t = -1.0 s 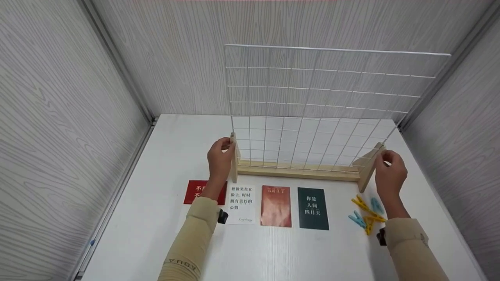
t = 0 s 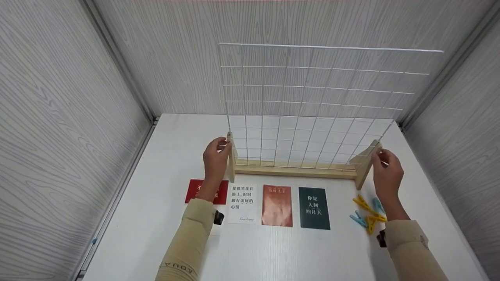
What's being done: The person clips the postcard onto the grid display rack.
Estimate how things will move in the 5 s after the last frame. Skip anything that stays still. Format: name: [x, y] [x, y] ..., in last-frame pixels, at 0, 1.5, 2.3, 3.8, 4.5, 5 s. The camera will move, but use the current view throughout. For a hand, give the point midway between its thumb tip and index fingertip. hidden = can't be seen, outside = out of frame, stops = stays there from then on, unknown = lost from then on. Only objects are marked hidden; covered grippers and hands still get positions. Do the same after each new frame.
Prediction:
light blue clothespin: [359, 219] hidden hidden hidden [349, 203] [345, 197]
left hand: [226, 137] [301, 179] [302, 184] [301, 184] [300, 179] [300, 179]
right hand: [374, 148] [349, 206] [345, 212] [345, 209] [340, 199] [339, 193]

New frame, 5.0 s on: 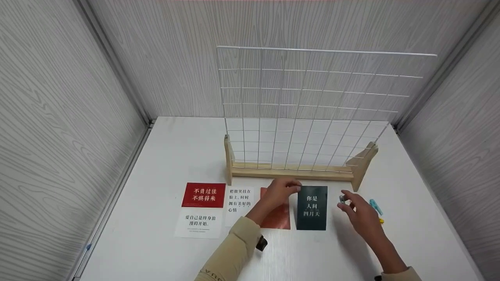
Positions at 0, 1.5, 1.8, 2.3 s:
dark green postcard: [312, 208] [278, 178] [269, 166] [260, 143]
light blue clothespin: [342, 200] [314, 170] [305, 157] [296, 136]
left hand: [298, 182] [260, 157] [251, 144] [241, 123]
right hand: [336, 195] [311, 165] [301, 153] [294, 131]

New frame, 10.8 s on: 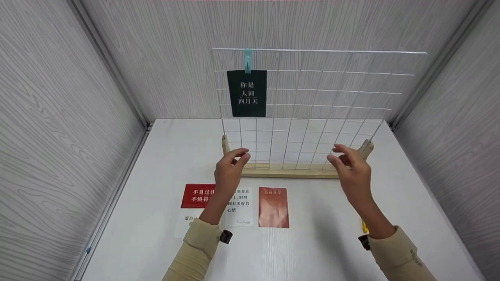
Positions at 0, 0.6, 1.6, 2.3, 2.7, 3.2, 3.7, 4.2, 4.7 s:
orange-red postcard: [273, 208] [273, 208] [273, 208] [275, 208] [280, 206] [279, 206] [279, 207] [277, 211] [281, 200]
yellow clothespin: hidden [354, 202] [354, 202] [352, 200] [352, 198] [346, 195] [338, 190] [329, 185] [322, 182]

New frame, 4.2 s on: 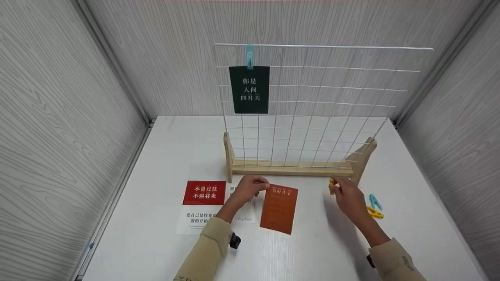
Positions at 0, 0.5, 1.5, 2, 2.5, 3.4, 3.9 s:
orange-red postcard: [279, 208] [283, 198] [292, 167] [303, 148] [306, 127] [308, 107] [310, 98]
yellow clothespin: [332, 183] [324, 180] [326, 154] [329, 138] [334, 120] [332, 91] [331, 73]
left hand: [266, 180] [267, 174] [278, 142] [285, 123] [287, 102] [290, 79] [291, 71]
right hand: [326, 178] [320, 171] [323, 145] [327, 129] [334, 113] [332, 82] [333, 65]

